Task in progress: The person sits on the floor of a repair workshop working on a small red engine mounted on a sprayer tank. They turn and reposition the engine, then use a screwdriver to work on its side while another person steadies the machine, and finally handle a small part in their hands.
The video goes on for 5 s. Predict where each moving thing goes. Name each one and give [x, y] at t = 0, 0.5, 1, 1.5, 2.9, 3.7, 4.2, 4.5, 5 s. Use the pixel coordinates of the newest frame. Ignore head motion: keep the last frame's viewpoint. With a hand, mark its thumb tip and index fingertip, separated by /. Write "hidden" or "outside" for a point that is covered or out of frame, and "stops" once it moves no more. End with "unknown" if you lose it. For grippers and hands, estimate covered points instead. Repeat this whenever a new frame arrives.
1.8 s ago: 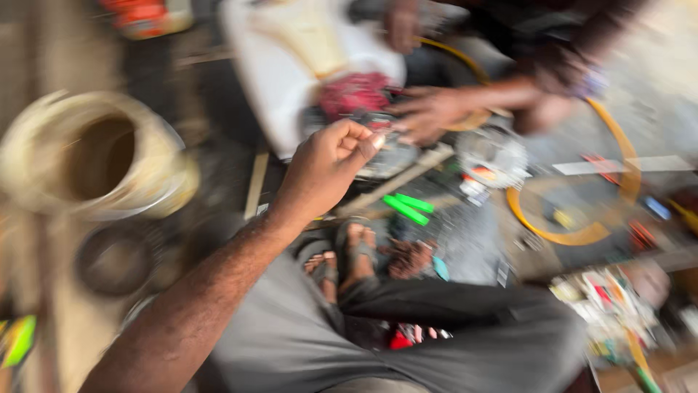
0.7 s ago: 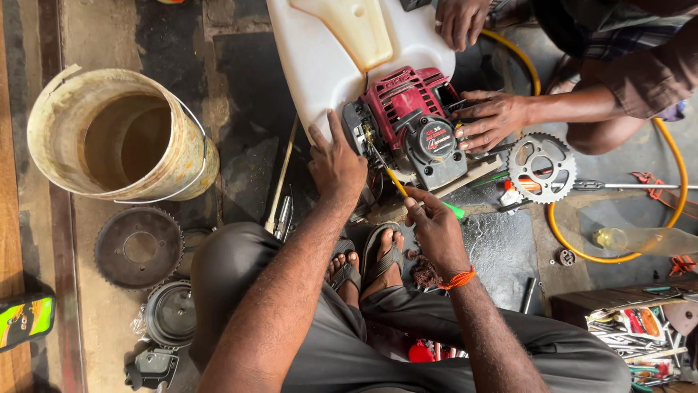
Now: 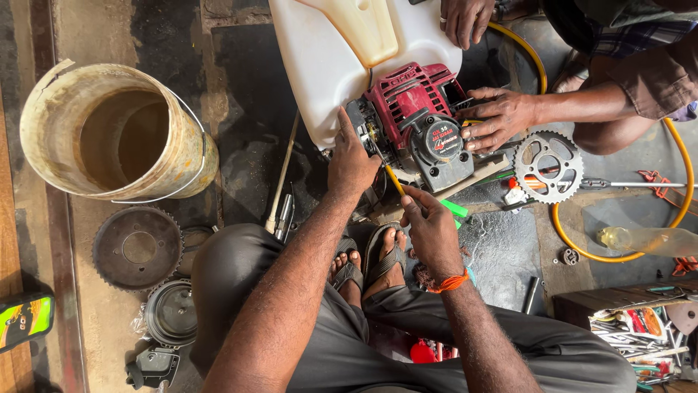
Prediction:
left hand: [378, 157]/[335, 109] [377, 157]/[336, 104] [364, 120]/[344, 100] [355, 109]/[351, 102] [398, 160]/[399, 171] [393, 155]/[398, 169] [395, 159]/[395, 169] [389, 158]/[398, 166] [397, 174]/[402, 184]
right hand: [404, 198]/[404, 189] [402, 197]/[399, 190] [408, 194]/[392, 190] [400, 198]/[392, 191] [411, 207]/[410, 201] [415, 205]/[414, 198] [407, 203]/[418, 191] [407, 194]/[402, 189] [406, 213]/[408, 199]

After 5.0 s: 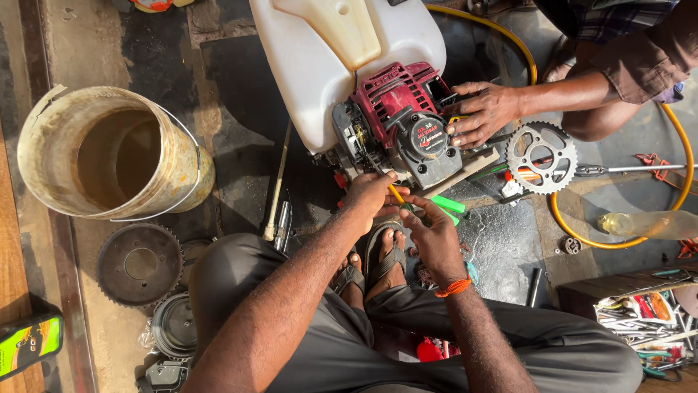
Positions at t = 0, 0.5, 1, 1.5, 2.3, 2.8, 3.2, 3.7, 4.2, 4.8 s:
screwdriver with green handle and yellow shaft: [397, 196] [393, 191] [388, 189] [379, 194] [381, 199] [383, 204] [384, 204] [387, 201] [390, 195] [371, 193]
left hand: [392, 174]/[397, 184] [388, 167]/[395, 177] [374, 162]/[372, 173] [362, 167]/[351, 160] [373, 173]/[356, 177] [378, 184]/[383, 195] [378, 184]/[383, 194] [381, 181]/[387, 191] [385, 176]/[392, 188] [372, 186]/[377, 188]
right hand: [402, 213]/[404, 199] [395, 210]/[402, 191] [392, 206]/[394, 194] [385, 215]/[389, 198] [384, 223]/[389, 206] [384, 225]/[391, 206] [385, 226]/[392, 207] [388, 223]/[395, 203] [393, 213]/[397, 199] [382, 228]/[397, 202]

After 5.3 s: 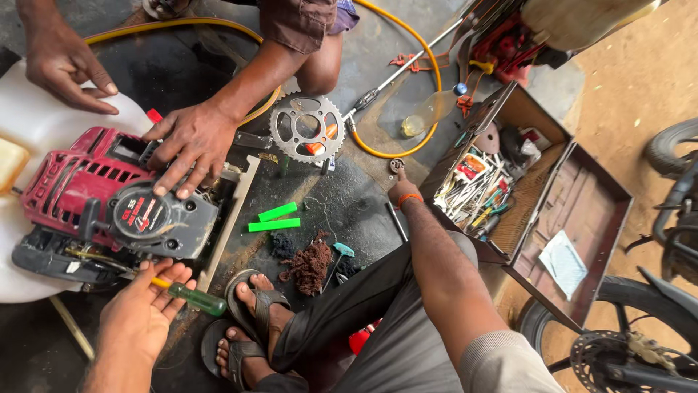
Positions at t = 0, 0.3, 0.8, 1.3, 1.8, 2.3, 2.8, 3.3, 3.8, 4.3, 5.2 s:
screwdriver with green handle and yellow shaft: [161, 284] [155, 295] [198, 273] [215, 250] [223, 236] [211, 248] [211, 247] [211, 246] [199, 250] [191, 249] [211, 236]
left hand: [146, 264]/[168, 266] [140, 273]/[163, 275] [174, 254]/[191, 254] [193, 231]/[213, 233] [197, 211]/[215, 216] [191, 223]/[213, 225] [191, 225]/[210, 227] [171, 224]/[190, 232] [80, 223]/[64, 216] [80, 219]/[57, 212] [83, 198]/[64, 187]
right hand: [384, 183]/[398, 160] [387, 184]/[400, 159] [382, 175]/[402, 161] [362, 208]/[347, 181] [232, 250]/[227, 196] [234, 252]/[222, 274] [224, 253]/[216, 261] [216, 261]/[214, 246] [214, 256]/[207, 244] [209, 248]/[199, 252] [223, 250]/[216, 239]

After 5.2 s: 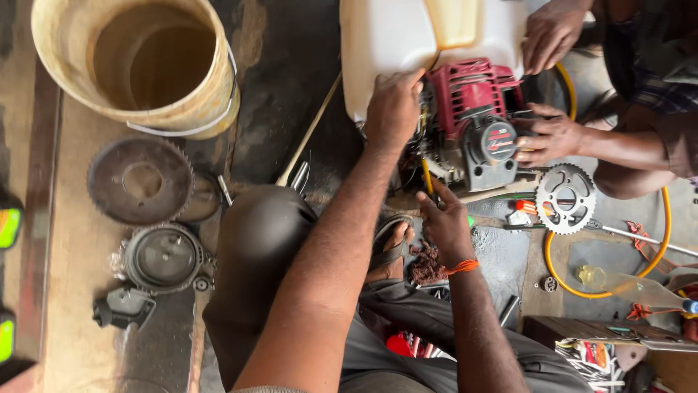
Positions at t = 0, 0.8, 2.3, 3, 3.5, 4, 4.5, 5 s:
screwdriver with green handle and yellow shaft: [428, 180] [440, 178] [419, 184] [409, 186] [415, 191] [421, 190] [430, 189] [433, 184]
left hand: [420, 85]/[421, 70] [423, 82]/[425, 71] [419, 154]/[412, 169] [411, 163]/[411, 174] [416, 164]/[418, 173] [423, 166]/[425, 174] [431, 165]/[433, 175] [433, 158]/[431, 172]
right hand: [426, 197]/[423, 184] [437, 195]/[429, 183] [421, 209]/[431, 203] [423, 211]/[420, 201] [427, 212]/[421, 204] [435, 210]/[432, 205] [437, 213]/[435, 205] [441, 208]/[438, 201]

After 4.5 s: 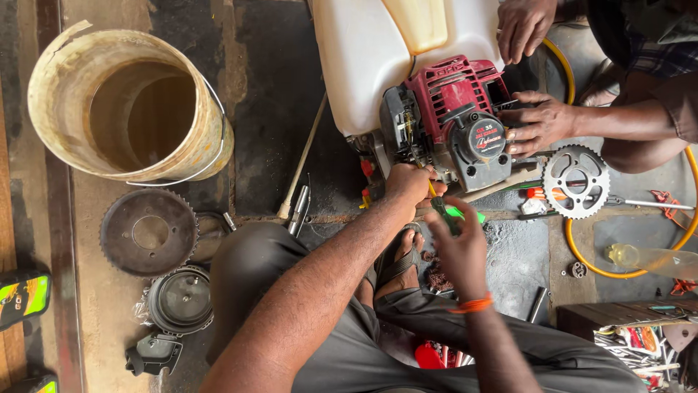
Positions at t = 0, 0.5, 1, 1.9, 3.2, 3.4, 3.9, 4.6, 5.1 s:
screwdriver with green handle and yellow shaft: [433, 192] [436, 187] [430, 190] [428, 187] [428, 181] [429, 181] [424, 178] [433, 182] [434, 183]
left hand: [431, 167]/[436, 177] [432, 160]/[433, 174] [424, 158]/[429, 170] [420, 159]/[426, 165] [394, 106]/[380, 99] [392, 98]/[386, 78] [406, 131]/[388, 121] [431, 162]/[427, 172] [432, 160]/[434, 171]
right hand: [443, 216]/[440, 208] [447, 211]/[443, 204] [443, 207]/[433, 202] [438, 203]/[431, 195] [448, 193]/[426, 190] [444, 191]/[421, 187] [425, 197]/[433, 189] [429, 211]/[446, 188] [439, 210]/[455, 195]

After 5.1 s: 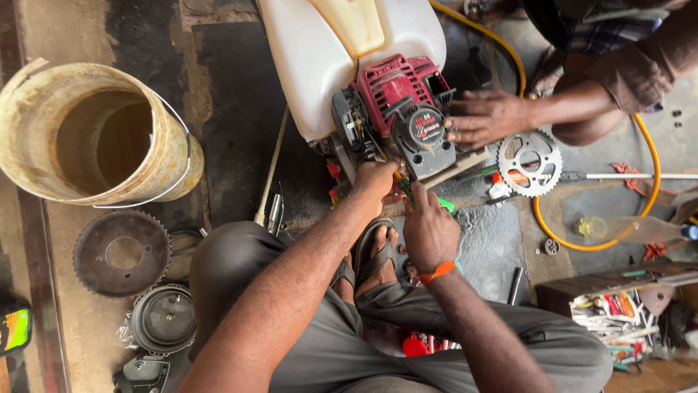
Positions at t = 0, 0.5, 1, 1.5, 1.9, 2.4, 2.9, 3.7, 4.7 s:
screwdriver with green handle and yellow shaft: [399, 178] [395, 180] [391, 187] [390, 175] [389, 170] [389, 175] [386, 168] [390, 178] [391, 178]
left hand: [396, 157]/[400, 167] [391, 156]/[401, 181] [389, 158]/[400, 182] [347, 97]/[339, 85] [344, 97]/[338, 83] [339, 91]/[341, 90] [343, 95]/[331, 97] [392, 154]/[395, 160] [389, 152]/[389, 165]
right hand: [405, 203]/[417, 186] [403, 192]/[396, 192] [395, 185]/[390, 188] [396, 183]/[388, 176] [388, 182]/[398, 176] [401, 183]/[387, 177] [388, 182]/[397, 175] [416, 195]/[405, 200] [395, 202]/[405, 193]

